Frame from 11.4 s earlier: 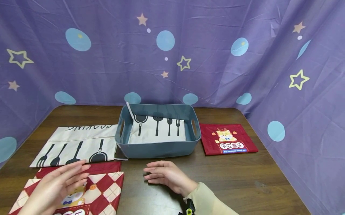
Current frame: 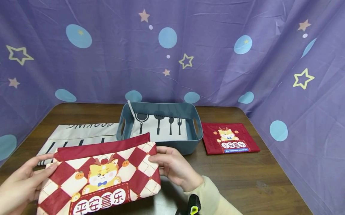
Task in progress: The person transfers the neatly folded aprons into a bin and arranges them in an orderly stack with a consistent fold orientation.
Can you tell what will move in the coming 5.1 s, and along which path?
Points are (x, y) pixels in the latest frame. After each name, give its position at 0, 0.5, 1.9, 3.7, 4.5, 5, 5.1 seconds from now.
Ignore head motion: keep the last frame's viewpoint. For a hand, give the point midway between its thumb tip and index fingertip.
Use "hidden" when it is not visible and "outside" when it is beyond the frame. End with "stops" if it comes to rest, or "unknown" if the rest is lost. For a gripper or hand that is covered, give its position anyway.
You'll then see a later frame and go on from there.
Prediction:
red and cream checkered apron: (101, 177) (106, 174) (119, 168) (141, 153) (148, 148) (150, 145) (151, 144)
left hand: (53, 158) (58, 158) (70, 154) (91, 145) (103, 140) (107, 137) (107, 136)
right hand: (143, 155) (147, 152) (159, 144) (180, 134) (185, 131) stops

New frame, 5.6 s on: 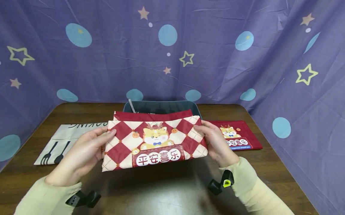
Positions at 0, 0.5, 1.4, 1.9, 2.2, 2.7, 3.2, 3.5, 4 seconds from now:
red and cream checkered apron: (155, 139) (158, 133) (159, 122) (159, 120) (159, 118) (160, 119) stops
left hand: (113, 129) (117, 123) (120, 112) (121, 111) (122, 109) (124, 110) (126, 111) stops
right hand: (190, 124) (190, 120) (189, 112) stops

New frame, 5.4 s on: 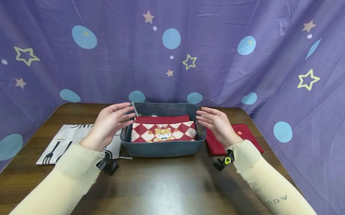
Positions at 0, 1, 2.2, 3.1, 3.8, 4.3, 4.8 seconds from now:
left hand: (126, 105) (143, 115) (163, 139) (171, 146) (173, 147) (179, 150) (185, 153)
right hand: (199, 110) (201, 118) (211, 129) (218, 136) (228, 139) (234, 141) (241, 138)

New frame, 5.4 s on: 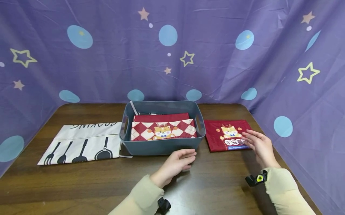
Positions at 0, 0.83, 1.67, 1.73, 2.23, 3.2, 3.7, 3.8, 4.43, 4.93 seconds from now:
red apron with cartoon dog: (232, 135) (232, 135) (232, 135) (232, 135) (232, 135) (232, 136) (233, 138) (233, 138) (234, 140) (235, 141)
left hand: (191, 154) (204, 155) (207, 153) (207, 152) (209, 149) (214, 151) (212, 151) (212, 151) (210, 151) (209, 153)
right hand: (243, 131) (248, 132) (250, 134) (250, 134) (252, 134) (252, 139) (255, 140) (256, 140) (256, 141) (257, 144)

